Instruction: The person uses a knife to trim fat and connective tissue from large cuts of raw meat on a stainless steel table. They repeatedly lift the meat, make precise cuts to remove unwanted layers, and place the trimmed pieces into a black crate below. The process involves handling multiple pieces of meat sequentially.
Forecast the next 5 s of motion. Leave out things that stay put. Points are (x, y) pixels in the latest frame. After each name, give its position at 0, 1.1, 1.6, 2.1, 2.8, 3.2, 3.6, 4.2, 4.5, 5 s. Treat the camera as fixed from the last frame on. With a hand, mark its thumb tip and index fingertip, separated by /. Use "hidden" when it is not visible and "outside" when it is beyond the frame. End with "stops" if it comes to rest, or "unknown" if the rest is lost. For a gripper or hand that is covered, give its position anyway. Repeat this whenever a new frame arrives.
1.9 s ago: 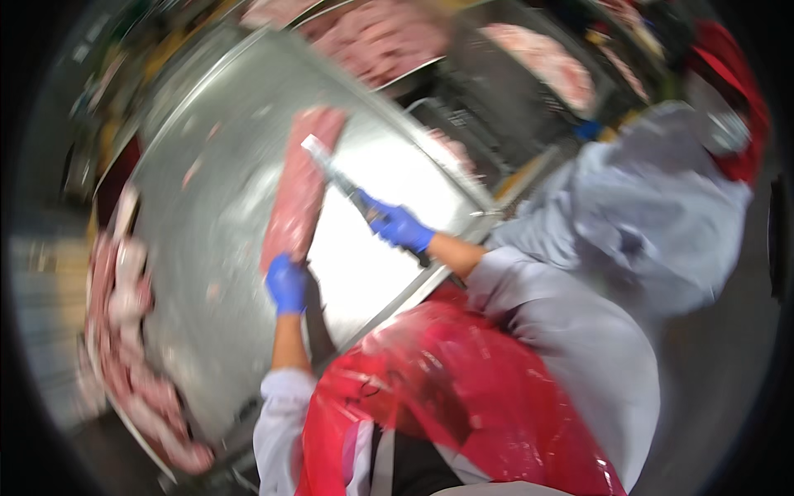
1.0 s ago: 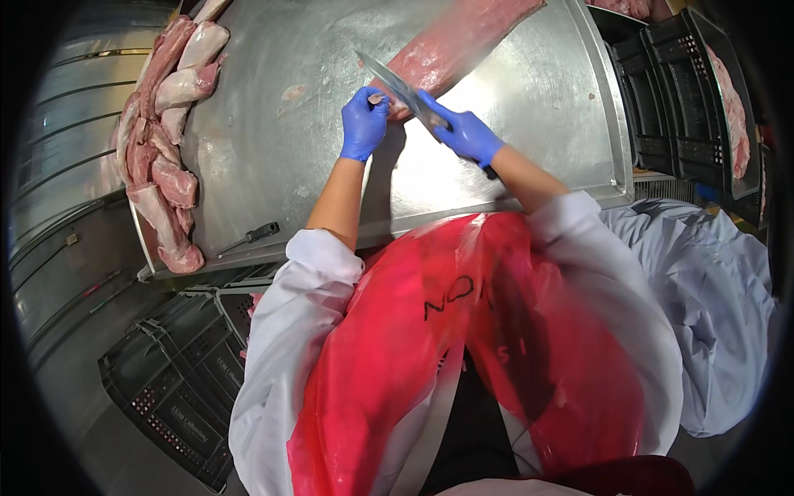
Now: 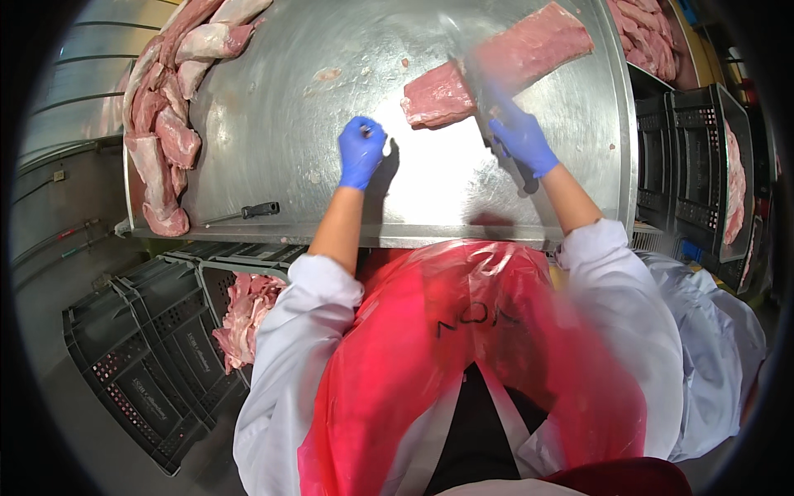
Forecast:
large black-handled knife: (485, 112) (458, 132) (535, 113) (577, 128) (582, 136) (580, 135) (538, 129) (532, 63) (495, 95) (457, 104)
long pork loin: (499, 66) (499, 66) (499, 66) (511, 57) (461, 84) (456, 74) (439, 69) (462, 67) (464, 63) (457, 61)
small meat scrap: (367, 129) (412, 121) hidden hidden hidden hidden hidden hidden hidden hidden
left hand: (379, 124)/(375, 128) (410, 114)/(408, 117) (234, 291)/(231, 286) (498, 88)/(476, 43) (491, 144)/(503, 128) (537, 107)/(526, 96) (534, 82)/(515, 77) (565, 87)/(564, 85) (568, 88)/(558, 84) (569, 97)/(562, 90)
right hand: (489, 119)/(490, 81) (476, 141)/(453, 120) (539, 144)/(545, 110) (567, 147)/(589, 125) (573, 145)/(596, 125) (571, 142)/(595, 125) (530, 143)/(554, 115) (496, 126)/(503, 113) (486, 100)/(492, 88) (446, 124)/(467, 98)

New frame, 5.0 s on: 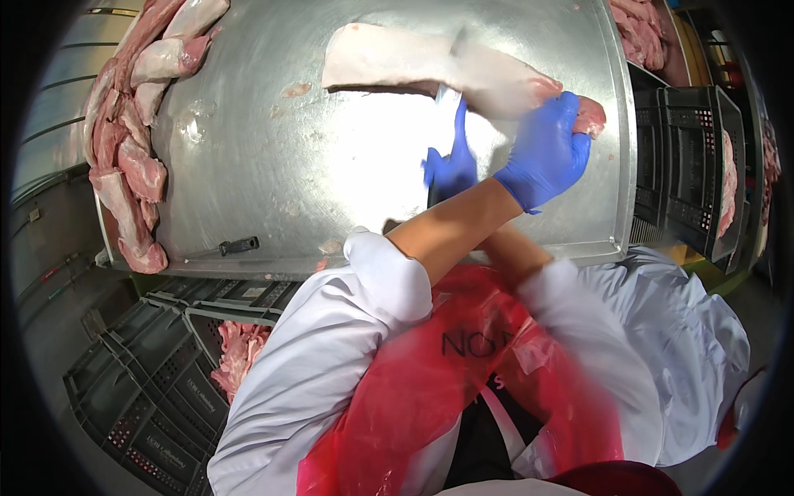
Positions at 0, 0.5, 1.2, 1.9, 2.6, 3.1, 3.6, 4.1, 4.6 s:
large black-handled knife: (444, 118) (399, 102) (352, 123) (302, 91) (477, 210) (391, 188) (542, 153) (652, 161) (699, 155)
wide strip of white fat: (478, 68) (485, 65) (499, 76) (567, 53) (452, 173) (476, 167) (471, 172) (589, 208) (704, 152)
meaty end piece of fat strip: hidden hidden hidden hidden hidden (379, 199) (228, 332) hidden hidden
left hand: (582, 125)/(575, 116) (610, 119)/(606, 111) (643, 132)/(647, 121) unknown
right hand: (434, 143)/(455, 110) (391, 118)/(423, 80) (346, 135)/(365, 97) (289, 108)/(311, 64) (500, 237)/(485, 192) (416, 197)/(386, 175) (542, 185)/(552, 147) (647, 164)/(680, 119) (709, 139)/(726, 112)

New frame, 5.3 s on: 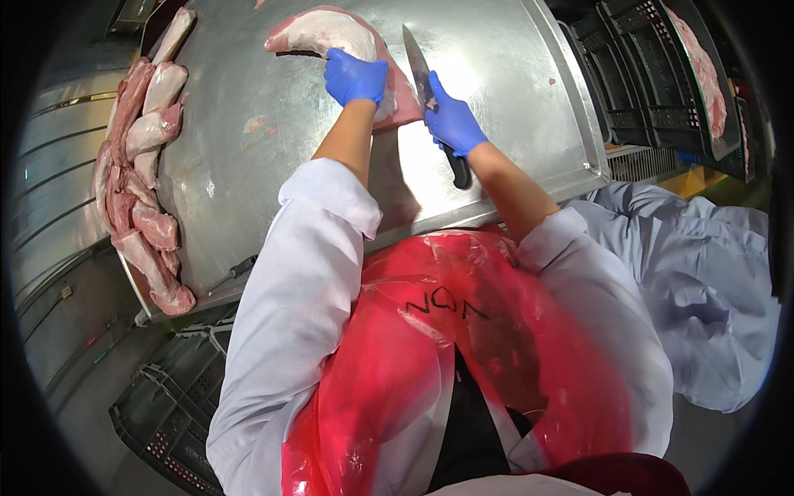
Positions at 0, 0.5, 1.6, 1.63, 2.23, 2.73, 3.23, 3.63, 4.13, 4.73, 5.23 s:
large black-handled knife: (428, 99) (413, 91) (383, 62) (376, 56) (439, 70) (487, 91) (476, 83) (421, 81) (404, 103) (374, 146) (341, 132)
long pork loin: (362, 52) (359, 48) (325, 70) (325, 70) (284, 88) (348, 103) (365, 97) (360, 101) (354, 102) (339, 111) (342, 110)
narrow strip of fat and meat: hidden hidden hidden hidden hidden hidden hidden hidden (385, 47) (367, 59) (340, 74)
small pink meat trimming: hidden hidden (277, 266) (262, 282) hidden hidden hidden hidden hidden hidden hidden
left hand: (382, 66)/(333, 57) (381, 59)/(338, 57) (272, 266)/(272, 273) (262, 286)/(263, 291) (287, 71)/(253, 65) (380, 104)/(361, 68) (398, 48)/(389, 49) (393, 49)/(385, 54) (398, 36)/(390, 40) (393, 22)/(388, 30) (371, 7)/(370, 20)
right hand: (432, 113)/(432, 74) (439, 133)/(427, 89) (378, 73)/(382, 34) (367, 73)/(374, 35) (438, 98)/(450, 61) (481, 102)/(503, 72) (466, 95)/(488, 61) (422, 97)/(419, 56) (406, 108)/(399, 77) (378, 149)/(375, 103) (344, 143)/(344, 100)

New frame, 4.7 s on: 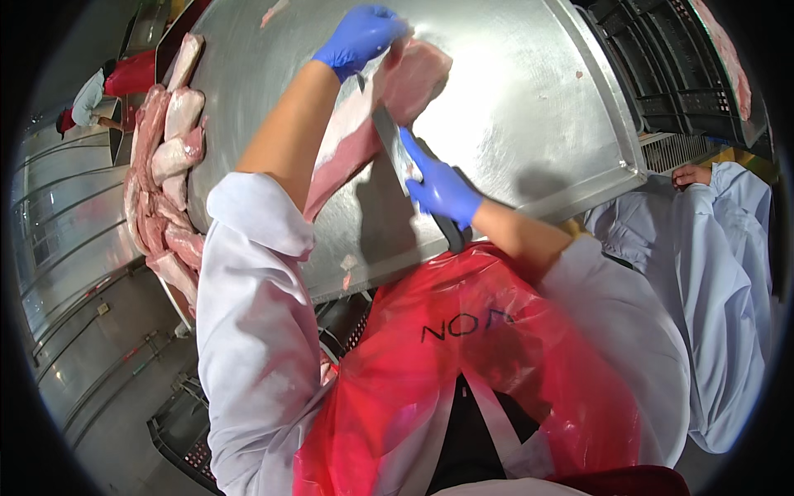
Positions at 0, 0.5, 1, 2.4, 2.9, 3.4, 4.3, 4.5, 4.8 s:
large black-handled knife: (402, 159) (367, 145) (339, 167) (333, 235) (479, 187) (382, 185) (551, 3) outside (538, 14)
long pork loin: (362, 124) (365, 125) (333, 153) (336, 139) (336, 139) (336, 139) (356, 107) (356, 103) (387, 115)
narrow strip of fat and meat: (385, 68) (357, 89) (290, 140) (185, 170) (433, 124) (440, 126) (526, 56) (593, 3) hidden
left hand: (407, 27)/(403, 35) (378, 14)/(380, 28) (297, 13)/(312, 43) unknown
right hand: (407, 162)/(399, 113) (371, 157)/(367, 111) (345, 181)/(337, 143) (348, 243)/(312, 217) (512, 216)/(484, 174) (426, 186)/(386, 178) (540, 2)/outside outside (538, 26)/outside

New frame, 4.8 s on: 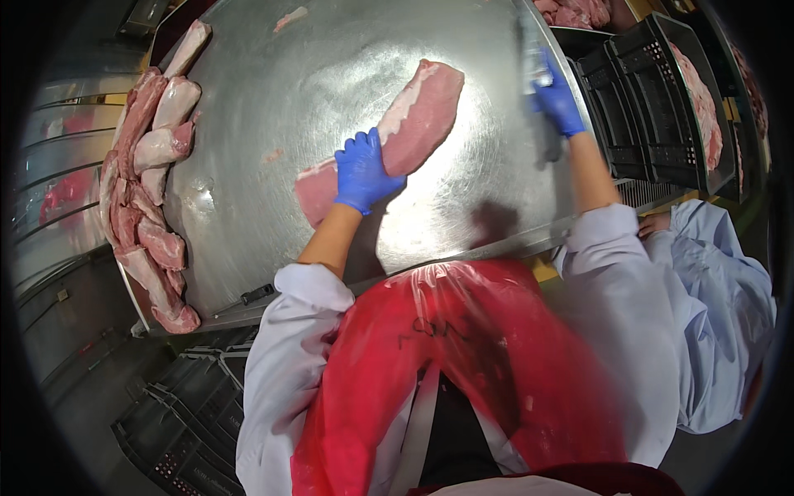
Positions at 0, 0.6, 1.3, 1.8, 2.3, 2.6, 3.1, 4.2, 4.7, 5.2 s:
large black-handled knife: (536, 68) (471, 102) (495, 101) (453, 89) (446, 161) (431, 167) (408, 141) (379, 237) (346, 238) (420, 118)
long pork loin: (391, 146) (399, 143) (411, 140) (403, 146) (394, 161) (394, 161) (390, 161) (375, 174) (383, 170) (388, 161)
long thin pink meat strip: hidden hidden hidden hidden (432, 75) (424, 86) (399, 107) (255, 202) (170, 295) (264, 435)
left hand: (399, 182)/(370, 133) (402, 187)/(369, 139) (439, 72)/(424, 77) (440, 63)/(432, 71) (448, 52)/(443, 60) (447, 45)/(444, 51) (437, 34)/(435, 47) (158, 93)/(166, 106) (88, 373)/(89, 378) (229, 463)/(227, 469)
right hand: (534, 80)/(542, 50) (473, 119)/(470, 85) (490, 110)/(505, 77) (450, 103)/(447, 70) (444, 165)/(445, 124) (427, 170)/(435, 129) (408, 164)/(418, 125) (389, 244)/(371, 210) (360, 246)/(334, 220) (417, 129)/(422, 88)

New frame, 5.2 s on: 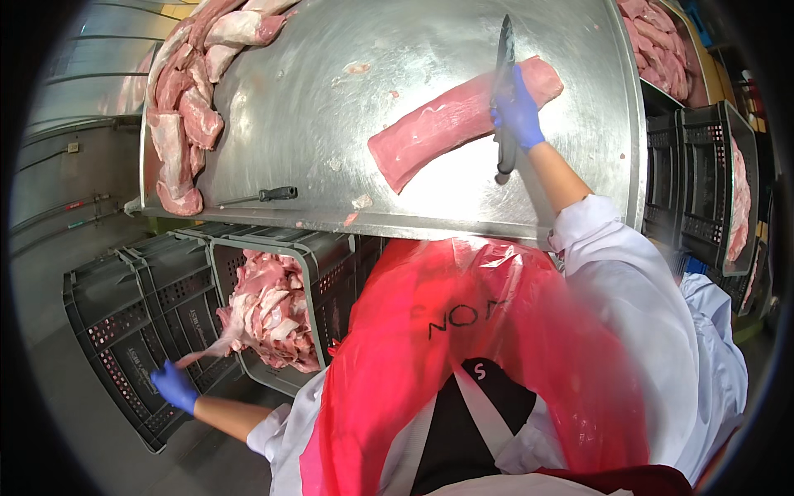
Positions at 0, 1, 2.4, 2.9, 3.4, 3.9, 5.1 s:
large black-handled knife: (504, 93) (507, 72) (529, 114) (517, 41) (539, 42) (514, 39) (522, 55)
long pork loin: (462, 117) (502, 103) (501, 99) (486, 110) (526, 107) (531, 116) (520, 107)
left hand: (167, 363)/(163, 369) (472, 84)/(474, 89) (203, 171)/(205, 172) (242, 231)/(230, 224) (489, 148)/(494, 150) (446, 62)/(449, 67) (498, 61)/(496, 66)
right hand: (498, 99)/(514, 70) (505, 71)/(509, 37) (521, 133)/(543, 102) (510, 43)/(528, 26) (533, 57)/(550, 32) (515, 40)/(519, 16) (519, 63)/(531, 33)

